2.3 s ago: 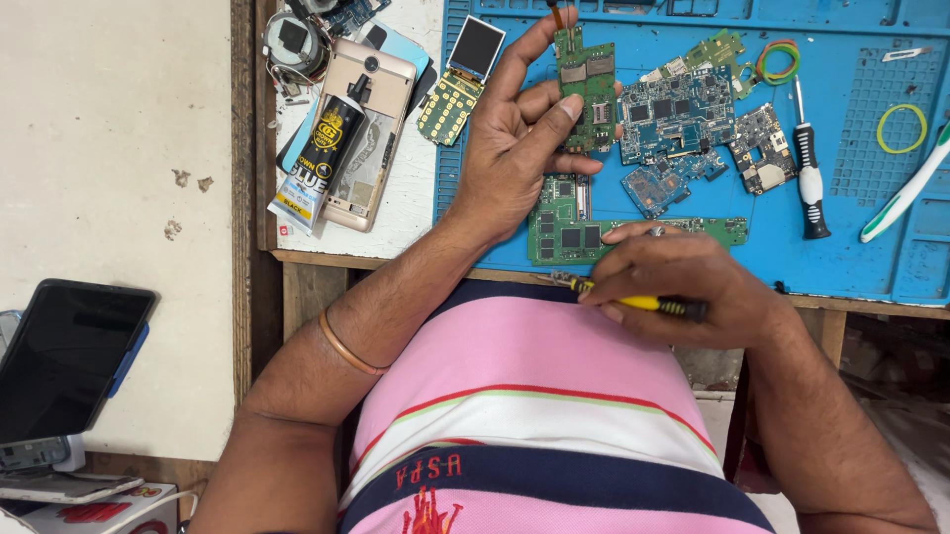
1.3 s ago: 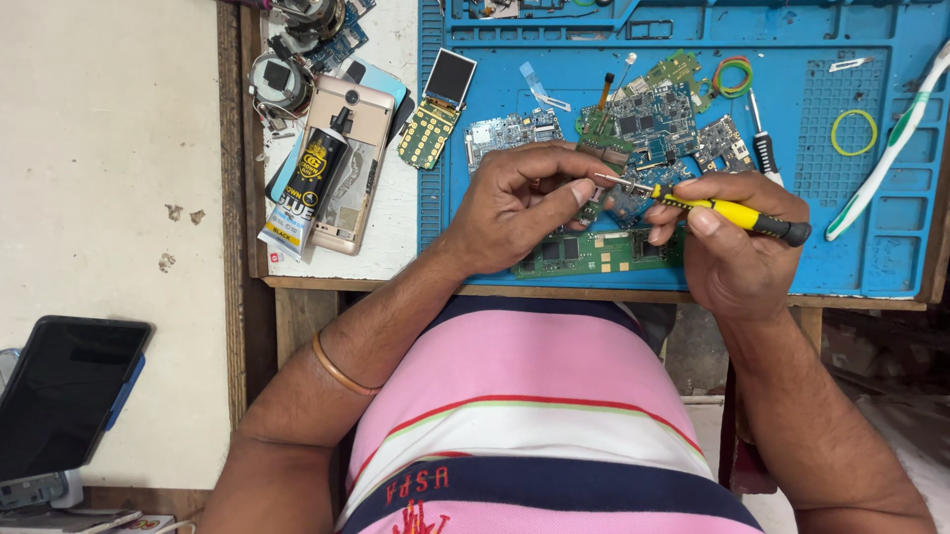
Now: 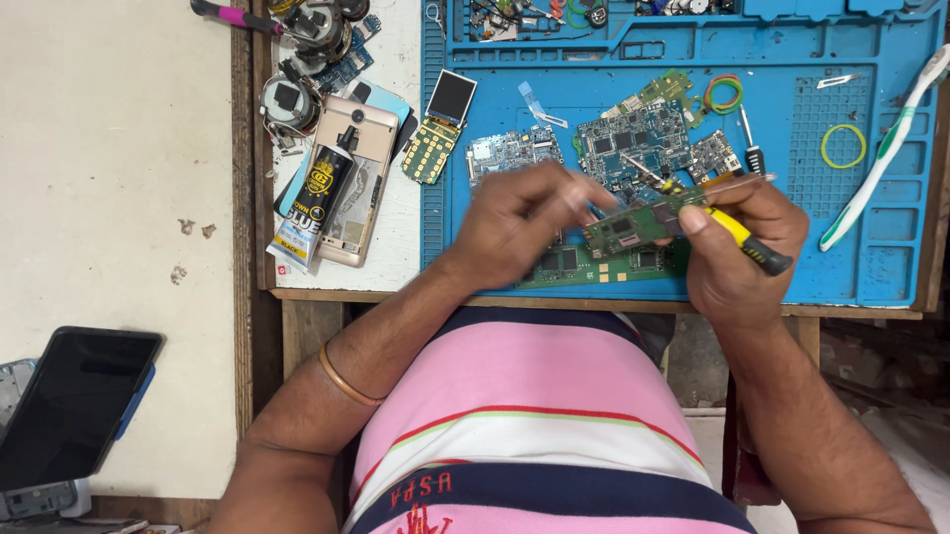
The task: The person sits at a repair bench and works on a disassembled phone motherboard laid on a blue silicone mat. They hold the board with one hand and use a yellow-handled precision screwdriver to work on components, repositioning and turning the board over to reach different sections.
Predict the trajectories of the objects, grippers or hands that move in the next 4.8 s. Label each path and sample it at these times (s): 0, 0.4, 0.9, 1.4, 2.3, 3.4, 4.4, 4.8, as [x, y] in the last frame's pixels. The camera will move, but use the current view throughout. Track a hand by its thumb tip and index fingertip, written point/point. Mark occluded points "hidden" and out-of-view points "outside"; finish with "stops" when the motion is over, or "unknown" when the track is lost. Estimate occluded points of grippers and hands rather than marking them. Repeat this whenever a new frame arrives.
small green phone motherboard with flex cable: [644, 223] [640, 231] [635, 221] [627, 244] [597, 182] [599, 180] [583, 166] [576, 158]
yellow-handled precision screwdriver: [712, 220] [707, 226] [701, 218] [685, 224] [685, 241] [662, 240] [666, 241] [652, 252]
left hand: [580, 197]/[589, 212] [436, 94]/[388, 31] [586, 206]/[597, 159] [599, 249]/[617, 194] [572, 184]/[578, 137] [577, 190]/[577, 133] [564, 171]/[562, 126] [559, 162]/[553, 119]
right hand: [689, 217]/[696, 213] [683, 226]/[690, 223] [678, 215]/[682, 215] [646, 219]/[656, 211] [673, 235]/[674, 207] [646, 233]/[647, 208] [648, 234]/[651, 212] [636, 242]/[638, 228]

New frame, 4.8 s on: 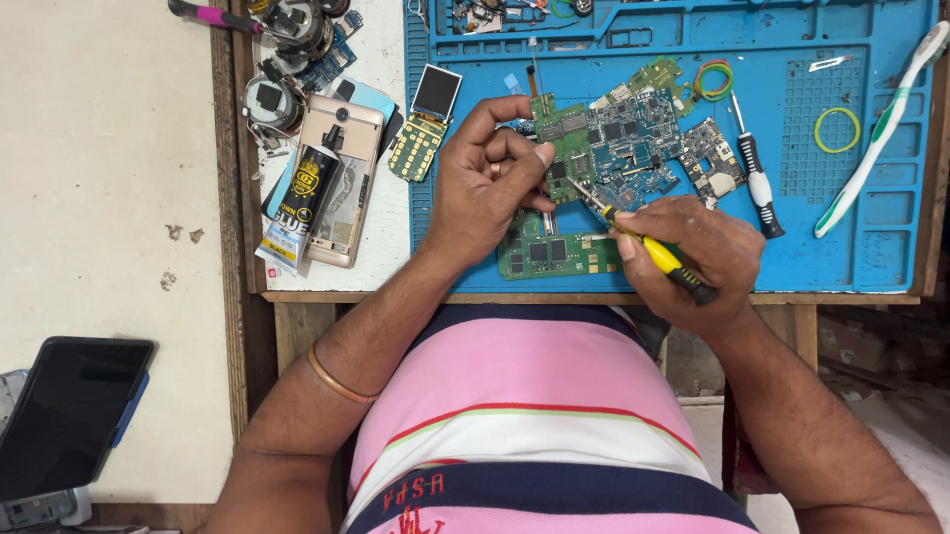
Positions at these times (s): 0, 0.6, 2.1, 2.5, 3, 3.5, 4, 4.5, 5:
left hand: [548, 153]/[541, 110] [541, 145]/[533, 106] [537, 141]/[530, 99] [542, 145]/[535, 103] [544, 146]/[537, 105] [547, 148]/[540, 105] [544, 150]/[532, 106] [550, 156]/[540, 114] [550, 158]/[540, 130]

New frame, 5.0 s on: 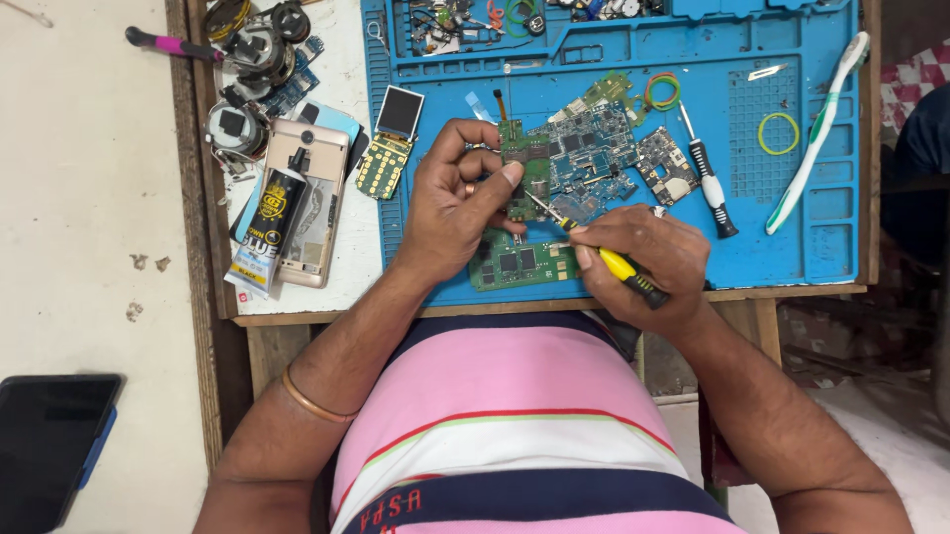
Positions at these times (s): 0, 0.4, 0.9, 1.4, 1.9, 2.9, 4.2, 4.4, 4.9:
small green phone motherboard with flex cable: [525, 171] [532, 167] [532, 167] [521, 155] [553, 185] [556, 197] [572, 182] [572, 193] [576, 210]
yellow-handled precision screwdriver: [597, 249] [607, 245] [602, 244] [619, 246] [615, 230] [600, 229] [642, 217] [647, 219] [653, 222]
left hand: [515, 172]/[504, 145] [520, 169]/[506, 145] [520, 166]/[506, 152] [505, 152]/[494, 143] [528, 187]/[522, 176] [535, 192]/[526, 191] [532, 188]/[529, 189] [534, 204]/[524, 179] [538, 226]/[552, 157]
right hand: [582, 244]/[580, 233] [595, 237]/[593, 226] [591, 240]/[589, 226] [606, 238]/[603, 227] [588, 234]/[598, 212] [565, 248]/[579, 226] [620, 207]/[599, 216] [628, 212]/[608, 229] [637, 217]/[619, 236]

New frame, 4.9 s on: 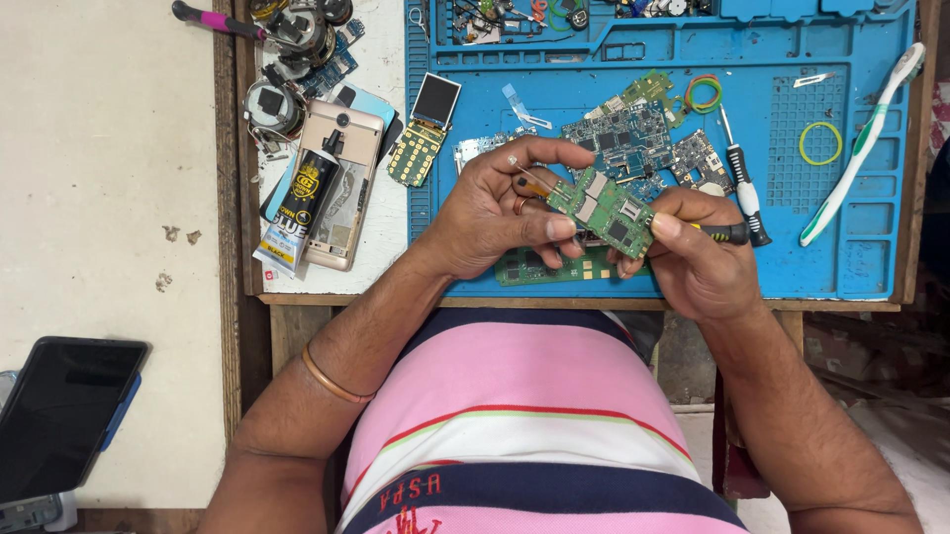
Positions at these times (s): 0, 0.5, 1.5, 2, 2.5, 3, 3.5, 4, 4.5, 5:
yellow-handled precision screwdriver: [681, 227] [684, 225] [689, 222] [689, 222] [692, 223] [689, 227] [653, 249] stops
left hand: [566, 224]/[584, 155] [564, 227]/[576, 165] [561, 223]/[567, 182] [561, 225]/[567, 189] [561, 226]/[575, 183] [558, 215]/[572, 181] [551, 196]/[572, 159] [556, 185]/[590, 159] stops
right hand: [665, 221]/[646, 239] [671, 219]/[650, 237] [675, 216]/[653, 235] [675, 218]/[651, 233] [679, 216]/[656, 232] [675, 221]/[652, 237] [634, 253]/[623, 255] stops

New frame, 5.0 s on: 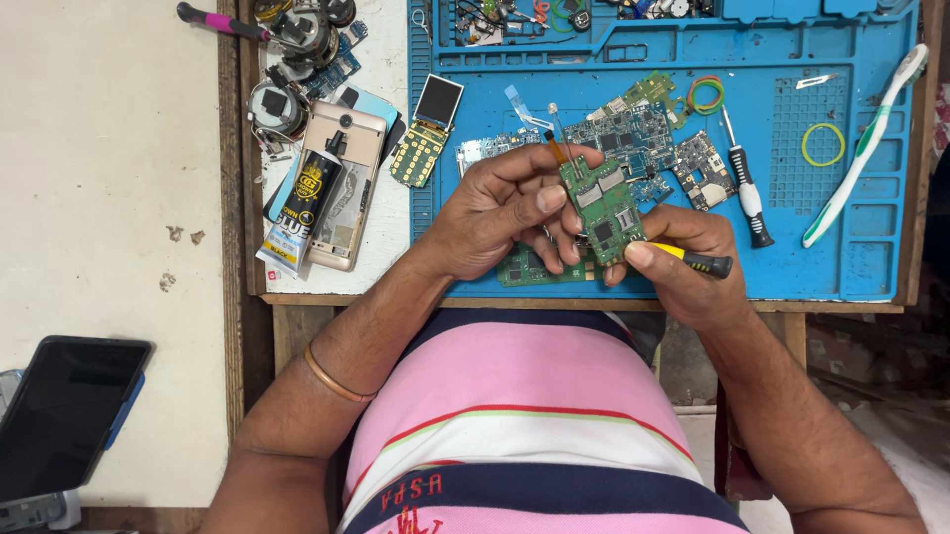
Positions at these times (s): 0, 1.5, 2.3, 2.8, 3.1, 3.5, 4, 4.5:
small green phone motherboard with flex cable: [604, 209] [599, 210] [570, 188] [584, 204] [580, 208] [580, 201] [574, 202] [573, 205]
left hand: [555, 190]/[591, 157] [553, 188]/[592, 165] [551, 165]/[560, 166] [578, 205]/[581, 154] [578, 209]/[576, 178] [576, 197]/[574, 166] stops
right hand: [635, 252]/[625, 255] [624, 257]/[618, 259] [622, 232]/[617, 234] [644, 234]/[643, 211] [640, 235]/[635, 212] [648, 232]/[645, 207] [642, 234]/[637, 209] [650, 232]/[641, 210]

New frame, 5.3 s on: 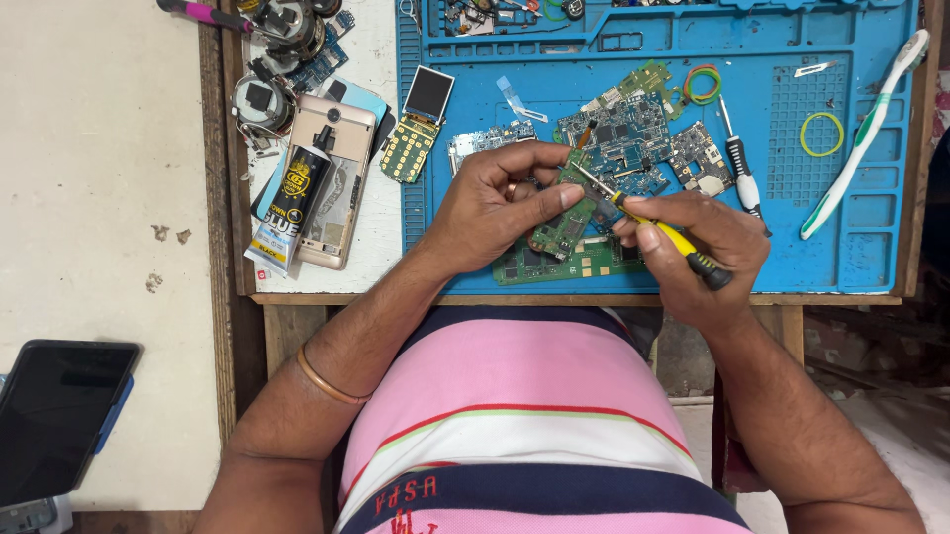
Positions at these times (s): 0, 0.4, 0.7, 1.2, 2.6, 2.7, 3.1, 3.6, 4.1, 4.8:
small green phone motherboard with flex cable: [568, 208] [572, 199] [570, 198] [559, 191] [564, 194] [564, 193] [564, 196] [573, 205] stops
yellow-handled precision screwdriver: [656, 225] [658, 224] [653, 226] [681, 225] [680, 224] [680, 223] [686, 226] [671, 230] stops
left hand: [571, 196]/[576, 163] [570, 199]/[574, 155] [566, 193]/[570, 146] [557, 186]/[567, 145] [559, 188]/[572, 150] [558, 187]/[572, 148] [561, 192]/[576, 156] [571, 201]/[581, 168] stops
right hand: [645, 224]/[635, 200] [647, 222]/[637, 199] [646, 225]/[635, 204] [658, 217]/[660, 207] [657, 216]/[660, 206] [657, 216]/[660, 206] [662, 215]/[665, 207] [648, 223]/[650, 207] stops

